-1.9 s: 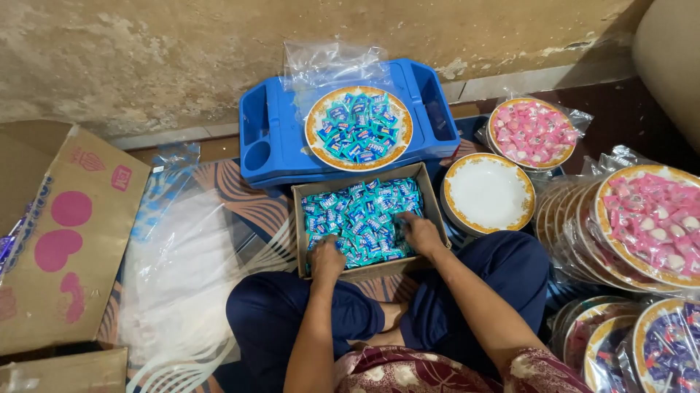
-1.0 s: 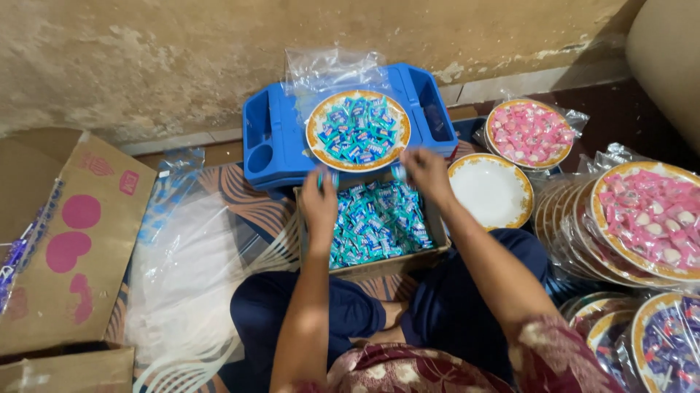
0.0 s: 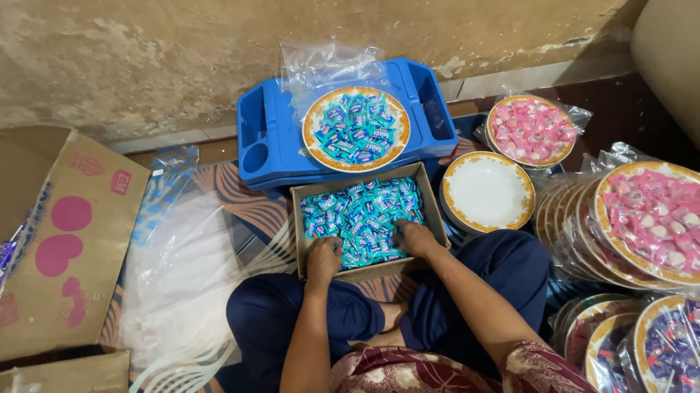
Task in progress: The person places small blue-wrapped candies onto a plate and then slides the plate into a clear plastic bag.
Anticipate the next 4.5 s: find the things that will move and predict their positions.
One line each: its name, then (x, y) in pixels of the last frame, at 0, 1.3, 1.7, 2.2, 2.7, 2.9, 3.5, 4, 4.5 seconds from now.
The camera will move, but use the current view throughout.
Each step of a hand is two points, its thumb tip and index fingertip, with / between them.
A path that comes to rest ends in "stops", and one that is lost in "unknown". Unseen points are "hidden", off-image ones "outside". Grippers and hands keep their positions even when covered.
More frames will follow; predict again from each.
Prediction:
handful of blue-wrapped candies: (336, 248) (335, 154) hidden hidden hidden hidden hidden hidden hidden
handful of blue-wrapped candies: hidden hidden hidden hidden hidden hidden hidden (400, 230) (411, 203)
left hand: (341, 250)/(339, 245) (341, 156)/(337, 149) (329, 137)/(333, 121) (328, 122)/(330, 121) (325, 127)/(325, 125) (308, 176)/(315, 174) (337, 250)/(335, 242) (330, 242)/(330, 231) (316, 224)/(320, 218)
right hand: (397, 237)/(394, 226) (385, 142)/(382, 128) (351, 150)/(348, 136) (343, 150)/(342, 138) (356, 136)/(352, 127) (394, 176)/(384, 170) (399, 242)/(398, 231) (395, 236)/(398, 231) (405, 208)/(404, 192)

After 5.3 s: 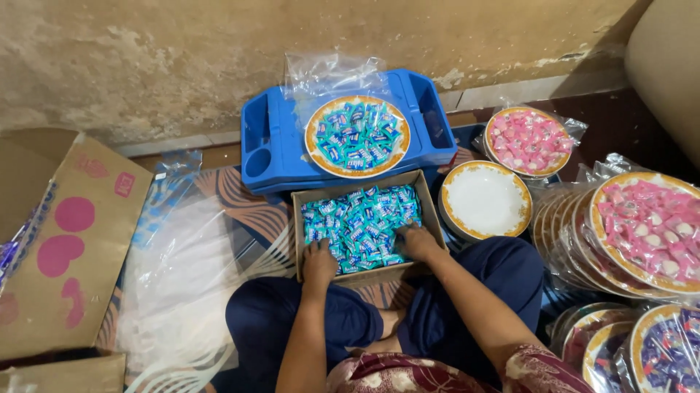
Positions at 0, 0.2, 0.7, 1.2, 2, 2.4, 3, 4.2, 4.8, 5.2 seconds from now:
handful of blue-wrapped candies: hidden hidden (403, 227) (401, 155) hidden hidden hidden hidden hidden hidden
handful of blue-wrapped candies: hidden hidden hidden hidden hidden (403, 223) (390, 134) hidden hidden hidden
handful of blue-wrapped candies: hidden hidden hidden hidden hidden hidden hidden (331, 241) (324, 242) (322, 227)
handful of blue-wrapped candies: hidden hidden hidden hidden hidden hidden hidden (409, 225) (417, 229) (427, 207)
left hand: (329, 256)/(327, 241) (332, 256)/(330, 242) (334, 250)/(334, 244) (327, 158)/(326, 148) (337, 256)/(337, 245) (330, 241)/(331, 236) (332, 142)/(323, 130) (344, 244)/(331, 233) (338, 242)/(330, 239) (327, 221)/(324, 215)
right hand: (397, 244)/(397, 234) (398, 244)/(399, 237) (400, 232)/(396, 223) (399, 148)/(399, 128) (402, 245)/(399, 230) (402, 228)/(401, 209) (387, 136)/(393, 113) (402, 219)/(401, 220) (418, 217)/(415, 209) (430, 187)/(426, 180)

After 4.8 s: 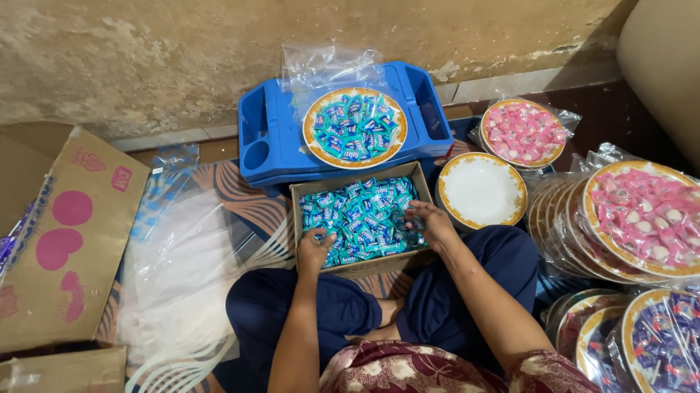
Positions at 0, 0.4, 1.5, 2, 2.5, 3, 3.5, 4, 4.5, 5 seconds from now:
handful of blue-wrapped candies: (322, 237) (319, 222) hidden hidden hidden hidden hidden hidden hidden hidden
handful of blue-wrapped candies: (413, 223) (423, 200) hidden hidden hidden hidden hidden hidden hidden hidden
left hand: (336, 236)/(327, 234) (324, 215)/(321, 210) (336, 242)/(338, 241) (327, 212)/(328, 202) (323, 129)/(328, 114) (321, 118)/(321, 119) (326, 118)/(323, 119) (310, 166)/(313, 162) (336, 251)/(335, 237) (327, 227)/(326, 222)
right hand: (414, 210)/(411, 202) (425, 180)/(421, 174) (397, 231)/(392, 224) (404, 194)/(400, 186) (361, 126)/(354, 116) (337, 137)/(339, 129) (332, 141)/(330, 129) (393, 163)/(380, 162) (396, 237)/(393, 225) (405, 206)/(401, 199)

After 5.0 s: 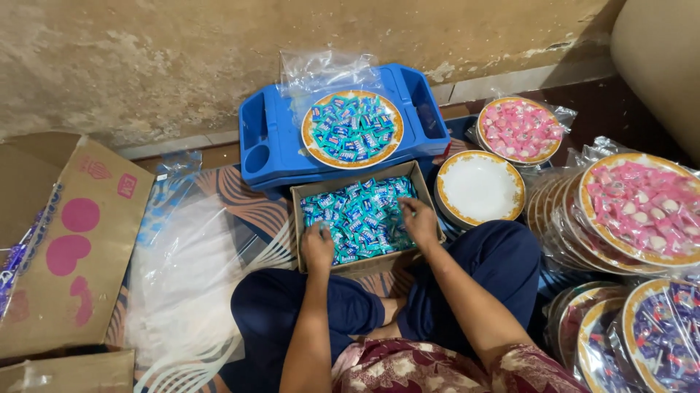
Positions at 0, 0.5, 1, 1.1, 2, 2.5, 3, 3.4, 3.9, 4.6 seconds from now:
handful of blue-wrapped candies: hidden hidden hidden (338, 250) (315, 180) hidden hidden hidden hidden hidden
left hand: (326, 229)/(324, 225) (312, 180)/(310, 178) (340, 255)/(341, 244) (338, 253)/(341, 244) (316, 185)/(312, 179) (331, 245)/(324, 229) (334, 251)/(332, 240) (335, 241)/(330, 237) (328, 243)/(330, 235) (314, 204)/(315, 202)
right hand: (402, 207)/(398, 200) (393, 171)/(391, 165) (394, 243)/(393, 231) (394, 241)/(393, 230) (402, 144)/(399, 140) (404, 234)/(398, 222) (397, 238)/(391, 228) (394, 223)/(396, 212) (399, 216)/(397, 206) (402, 198)/(402, 194)

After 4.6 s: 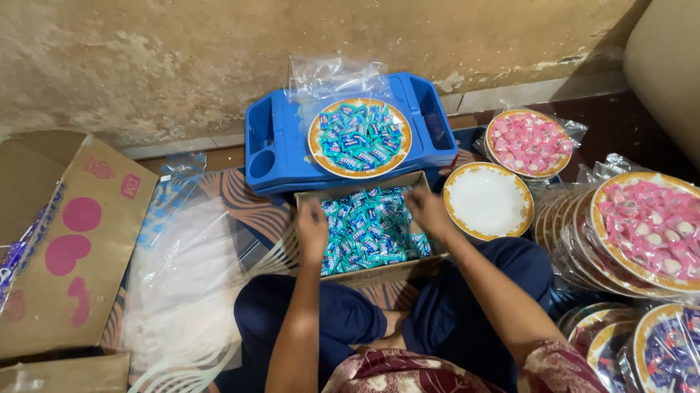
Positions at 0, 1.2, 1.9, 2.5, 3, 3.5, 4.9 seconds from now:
left hand: (318, 206)/(318, 204) (331, 227)/(334, 218) (335, 248)/(331, 230) (341, 243)/(333, 238) (332, 235)/(326, 237) (325, 237)/(326, 232) (334, 250)/(337, 241)
right hand: (406, 201)/(406, 198) (401, 215)/(399, 217) (410, 247)/(410, 232) (404, 235)/(403, 231) (405, 219)/(404, 222) (406, 219)/(404, 216) (402, 231)/(396, 228)

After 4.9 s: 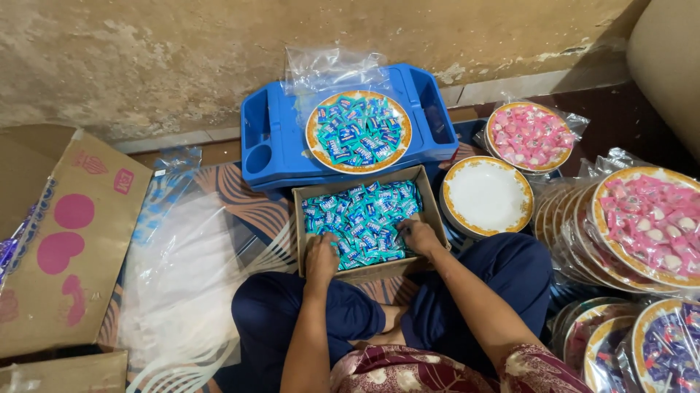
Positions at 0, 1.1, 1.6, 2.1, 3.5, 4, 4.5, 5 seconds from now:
left hand: (333, 251)/(336, 242) (327, 136)/(334, 117) (326, 128)/(335, 119) (328, 122)/(331, 118) (332, 244)/(334, 237) (316, 230)/(321, 223) (312, 187)/(315, 180) (342, 253)/(339, 241)
right hand: (402, 232)/(396, 229) (368, 138)/(366, 127) (346, 149)/(348, 135) (345, 146)/(348, 130) (400, 243)/(396, 239) (412, 207)/(408, 206) (400, 185)/(402, 188) (405, 249)/(400, 235)

